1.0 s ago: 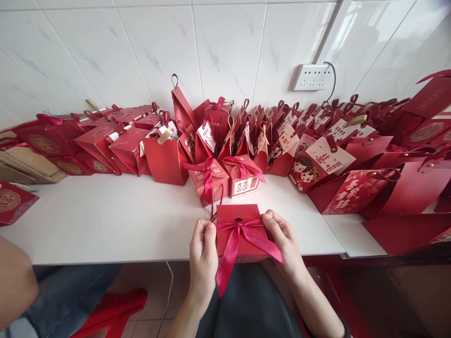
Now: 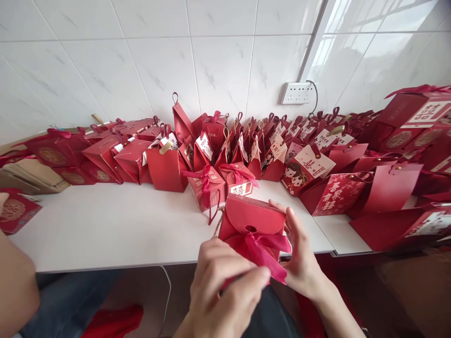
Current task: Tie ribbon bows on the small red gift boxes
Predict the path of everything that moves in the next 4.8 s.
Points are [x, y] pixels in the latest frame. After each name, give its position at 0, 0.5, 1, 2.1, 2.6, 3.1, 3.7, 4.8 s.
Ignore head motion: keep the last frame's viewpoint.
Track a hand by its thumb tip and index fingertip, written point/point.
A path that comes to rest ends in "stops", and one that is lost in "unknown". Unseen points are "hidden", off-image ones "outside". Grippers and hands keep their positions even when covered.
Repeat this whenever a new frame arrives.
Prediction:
plain red gift box with ribbon bow and gold cord handle: [252, 233] [277, 241] [431, 268] outside outside hidden hidden hidden
red gift box with ribbon bow, red cord and double-happiness label: [237, 180] [237, 180] [237, 180] [237, 180] [237, 180] [237, 180] [237, 180] [233, 189]
left hand: [248, 268]/[267, 271] [265, 279]/[285, 286] [264, 228]/[264, 230] unknown
right hand: [261, 250]/[288, 208] [280, 258]/[325, 220] [418, 298]/outside outside outside outside [276, 190]/[289, 204] [254, 166]/[246, 174]

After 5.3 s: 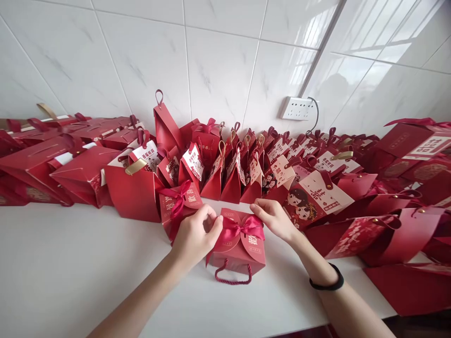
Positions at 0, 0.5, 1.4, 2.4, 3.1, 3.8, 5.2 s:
red gift box with ribbon bow, red cord and double-happiness label: [237, 242] [243, 251] [241, 245] [235, 226] stops
left hand: [221, 219]/[213, 227] [236, 237]/[221, 241] [232, 266]/[230, 286] [227, 282]/[223, 299] [226, 224]/[239, 214] [228, 226]/[240, 216] [203, 233]/[214, 233]
right hand: [247, 205]/[262, 217] [265, 211]/[270, 226] [260, 241]/[269, 235] [256, 230]/[269, 240] [260, 258]/[265, 267] [249, 277]/[250, 294] [248, 207]/[257, 220]

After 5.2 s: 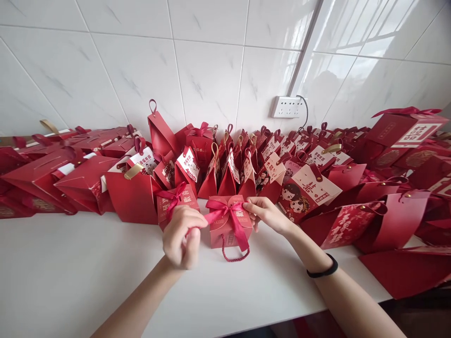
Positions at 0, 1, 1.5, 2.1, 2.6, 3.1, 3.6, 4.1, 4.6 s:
red gift box with ribbon bow, red cord and double-happiness label: [229, 222] [230, 222] [229, 223] [228, 228] [229, 224] [223, 215] [235, 218] [343, 211] outside
left hand: [195, 227]/[206, 227] [207, 228]/[200, 226] [210, 203]/[205, 216] [206, 206]/[202, 220] [210, 209]/[207, 217] [228, 246]/[211, 266] [205, 222]/[203, 228] [235, 248]/[233, 256] [229, 241]/[222, 246]
right hand: [240, 202]/[251, 214] [246, 206]/[255, 215] [240, 206]/[249, 219] [248, 216]/[255, 227] [245, 243]/[234, 196] [230, 245]/[241, 194] [242, 240]/[249, 193] [411, 220]/[335, 190] unknown

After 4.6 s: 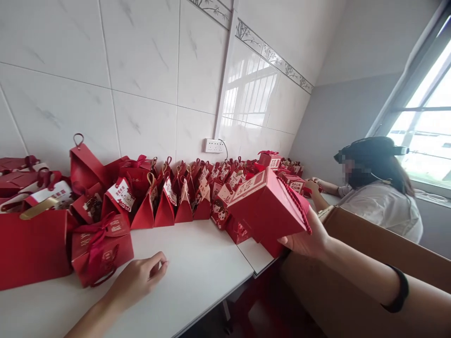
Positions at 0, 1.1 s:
red gift box with ribbon bow, red cord and double-happiness label: [270, 210] [331, 216]
left hand: [165, 264]/[159, 273] outside
right hand: [290, 196]/[268, 212] [359, 217]/[337, 214]

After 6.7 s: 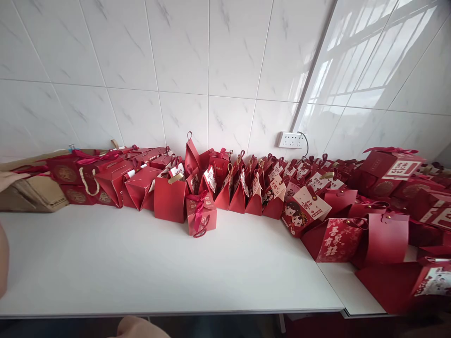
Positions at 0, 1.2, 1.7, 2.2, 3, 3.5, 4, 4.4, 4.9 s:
red gift box with ribbon bow and gold characters on the lid: [202, 213] [204, 225] [230, 253] [232, 252] [239, 260] [238, 258] [238, 255] [234, 256] [237, 260]

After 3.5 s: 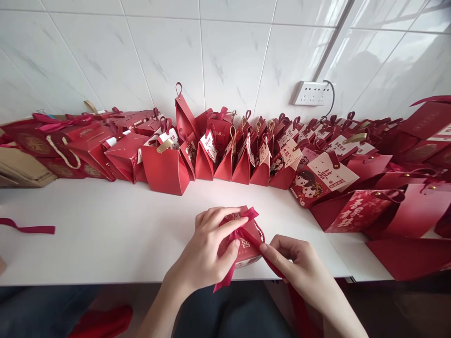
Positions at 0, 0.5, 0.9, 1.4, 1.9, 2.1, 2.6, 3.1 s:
red gift box with ribbon bow and gold characters on the lid: [241, 238] [241, 235] [236, 237] [239, 242] [241, 244] [240, 245] [244, 243] [269, 284]
left hand: [232, 237]/[250, 219] [233, 237]/[249, 217] [221, 224]/[224, 204] [227, 219]/[217, 231] [220, 223]/[215, 238] [221, 224]/[211, 241] [244, 270]/[252, 279] outside
right hand: [257, 246]/[276, 269] [263, 248]/[281, 279] [281, 217]/[281, 234] [250, 216]/[262, 237] [253, 218]/[268, 238] [263, 224]/[268, 237] [251, 270]/[279, 215] [270, 300]/[344, 257]

